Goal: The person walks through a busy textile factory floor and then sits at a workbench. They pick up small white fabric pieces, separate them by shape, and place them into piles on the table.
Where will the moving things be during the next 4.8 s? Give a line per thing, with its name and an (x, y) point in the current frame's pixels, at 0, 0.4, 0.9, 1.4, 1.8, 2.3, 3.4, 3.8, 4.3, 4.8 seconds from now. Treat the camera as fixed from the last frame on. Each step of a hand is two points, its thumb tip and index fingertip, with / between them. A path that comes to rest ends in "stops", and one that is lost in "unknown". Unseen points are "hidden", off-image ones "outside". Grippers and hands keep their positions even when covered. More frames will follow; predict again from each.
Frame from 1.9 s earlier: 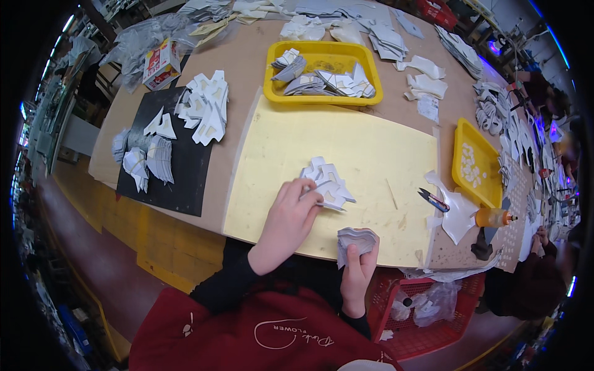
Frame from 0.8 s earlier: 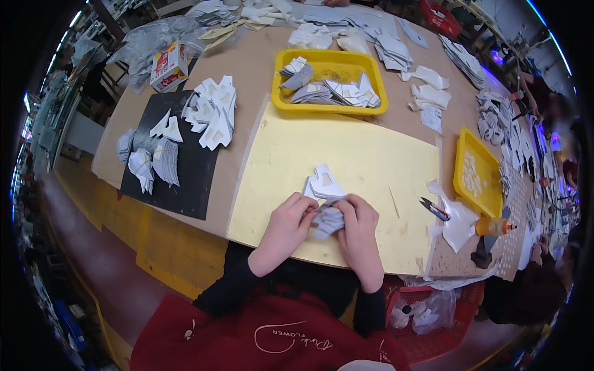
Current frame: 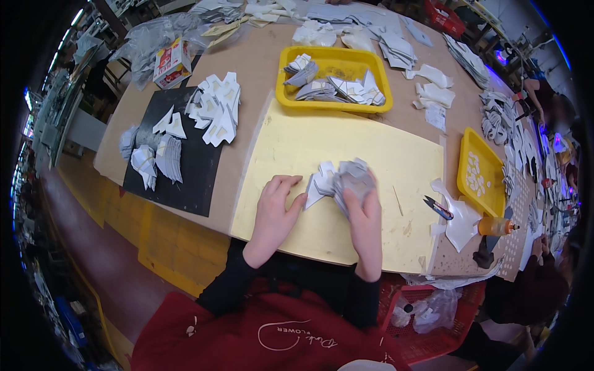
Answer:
thick stack of white fabric pieces: (355, 180) (342, 197) (346, 220) (337, 229) (325, 226) (320, 209) (315, 199) (265, 182) (270, 187) (273, 192)
small loose bunch of white fabric pieces: (321, 183) (318, 199) hidden hidden hidden hidden hidden hidden hidden hidden
white fabric piece: hidden hidden hidden hidden hidden hidden (335, 191) (317, 176) (318, 173) (306, 169)
left hand: (307, 199)/(302, 184) (312, 203)/(310, 194) (321, 227)/(328, 199) (333, 240)/(346, 210) (331, 247)/(336, 202) (320, 210)/(337, 194) (317, 206)/(325, 187) (264, 187)/(275, 167) (268, 194)/(279, 175) (280, 199)/(281, 177)
right hand: (346, 193)/(358, 169) (340, 207)/(353, 189) (338, 233)/(353, 206) (340, 241)/(352, 202) (328, 236)/(336, 209) (331, 214)/(345, 179) (335, 204)/(346, 192) (331, 176)/(332, 174) (329, 169)/(329, 169) (305, 185)/(304, 171)

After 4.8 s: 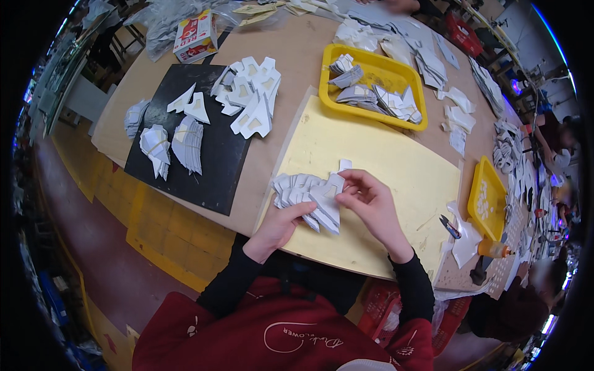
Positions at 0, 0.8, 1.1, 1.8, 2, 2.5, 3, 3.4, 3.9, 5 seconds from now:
white fabric piece: (326, 199) (371, 175) (350, 181) (347, 176) stops
thin bunch of white fabric pieces: hidden hidden hidden (326, 204) (326, 204) (341, 198) (333, 201) (402, 188) (409, 193) (409, 193)
right hand: (341, 193)/(339, 178) (376, 167)/(376, 152) (358, 173)/(355, 159) (339, 191)/(340, 188) (342, 191)/(343, 191) (357, 184)/(357, 184) (346, 188)/(347, 184) (411, 173)/(411, 167) (345, 194)/(346, 189) (337, 195)/(337, 183)

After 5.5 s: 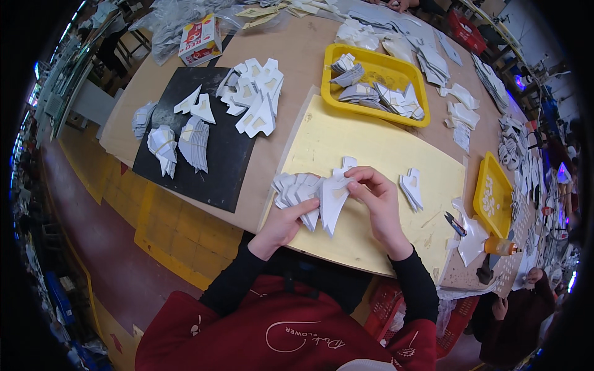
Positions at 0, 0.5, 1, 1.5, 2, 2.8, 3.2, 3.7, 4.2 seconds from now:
thick stack of white fabric pieces: (298, 192) (309, 191) (314, 195) (308, 193) (300, 192) (307, 194) (325, 197) (328, 199) (328, 204)
thin bunch of white fabric pieces: (332, 200) (354, 193) (414, 184) (414, 184) (414, 184) hidden hidden hidden hidden
white fabric piece: hidden hidden (330, 203) (361, 177) stops
thin bunch of white fabric pieces: hidden hidden hidden hidden (329, 202) (392, 180) (411, 181) (410, 176) (413, 184)
left hand: (317, 202)/(315, 177) (310, 195)/(317, 173) (313, 194)/(318, 174) (317, 194)/(315, 174) (306, 188)/(318, 174) (301, 188)/(328, 182) (320, 197)/(326, 188) (321, 196)/(330, 190) (327, 201)/(336, 200)
right hand: (351, 184)/(351, 181) (373, 173)/(371, 167) (399, 169)/(399, 165) (369, 172)/(368, 162) (340, 194)/(346, 193) (402, 169)/(406, 163) (401, 174)/(405, 162) (416, 172)/(417, 162) (349, 198)/(347, 191)

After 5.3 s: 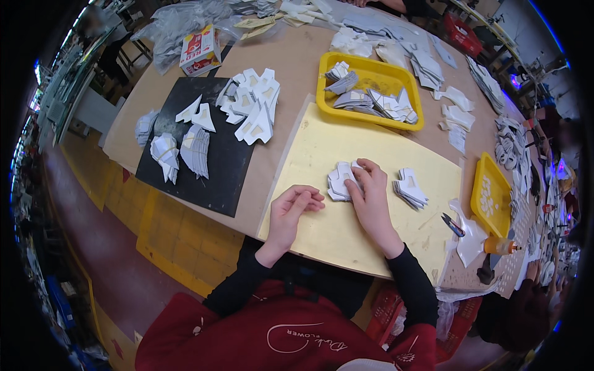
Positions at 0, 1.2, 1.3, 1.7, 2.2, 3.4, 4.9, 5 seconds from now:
pair of pointed white fabric pieces: (197, 113) (197, 113) (197, 113) (197, 113) (200, 114) (346, 255) (411, 187) (411, 186)
left hand: (307, 193)/(319, 195) (297, 183)/(304, 182) (298, 182)/(305, 182) (304, 186)/(310, 183) (194, 112)/(183, 102) (351, 257)/(354, 247) (265, 126)/(252, 110) (258, 126)/(243, 112)

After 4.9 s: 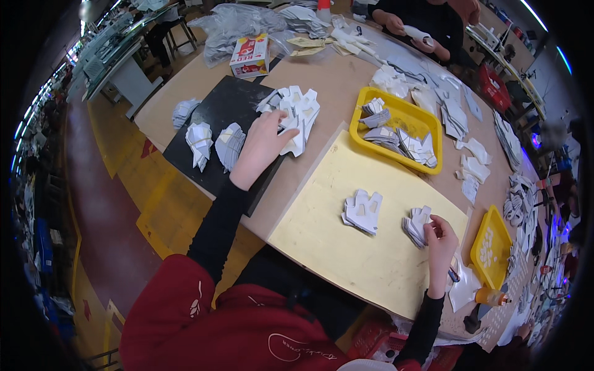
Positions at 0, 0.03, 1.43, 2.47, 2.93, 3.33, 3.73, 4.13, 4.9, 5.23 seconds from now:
small stack of white fabric pieces: (294, 139) (294, 139) (340, 185) (363, 205) stops
fanned stack of white fabric pieces: hidden hidden hidden hidden (297, 114) (308, 111) (328, 158) (355, 226) (347, 244) (345, 245)
left hand: (298, 138)/(289, 121) (291, 137)/(280, 120) (335, 174)/(338, 160) (386, 167)/(390, 149) (281, 121)/(261, 88) (307, 129)/(298, 102) (301, 151)/(310, 135) (367, 234)/(371, 217) (354, 253)/(358, 231) (349, 250)/(355, 230)
right hand: (428, 226)/(431, 217) (427, 228)/(431, 219) (413, 253)/(414, 245) (388, 262)/(389, 256) (389, 263)/(389, 257) (391, 262)/(391, 257) (389, 261)/(390, 256) (377, 253)/(386, 239) (371, 243)/(381, 234) (379, 241)/(387, 233)

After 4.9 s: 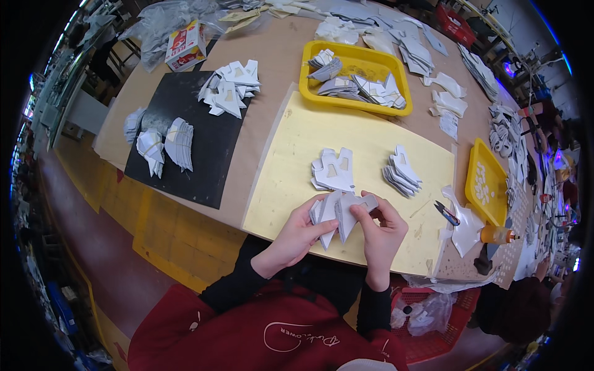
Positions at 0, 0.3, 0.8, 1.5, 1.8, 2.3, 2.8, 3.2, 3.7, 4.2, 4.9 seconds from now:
fanned stack of white fabric pieces: (327, 215) (326, 216) (322, 214) (315, 204) (306, 198) (291, 190) (312, 200) (335, 207) (340, 209) (335, 207) (348, 228)
white fabric piece: (353, 211) (359, 206) (353, 202) (348, 201) (365, 196) (346, 164) (336, 165) stops
white fabric piece: hidden hidden hidden hidden hidden hidden (346, 193) (374, 197) (380, 202) stops
left hand: (337, 223)/(336, 197) (330, 221)/(333, 198) (322, 215)/(322, 188) (321, 223)/(311, 184) unknown
right hand: (353, 209)/(361, 196) (361, 204)/(368, 193) (356, 199)/(362, 189) (352, 199)/(358, 191) (373, 192)/(374, 181) (357, 156)/(353, 139) (349, 195)/(353, 182) (381, 195)/(383, 185) (384, 202)/(386, 191) (385, 204)/(388, 192) (391, 198)/(389, 195)

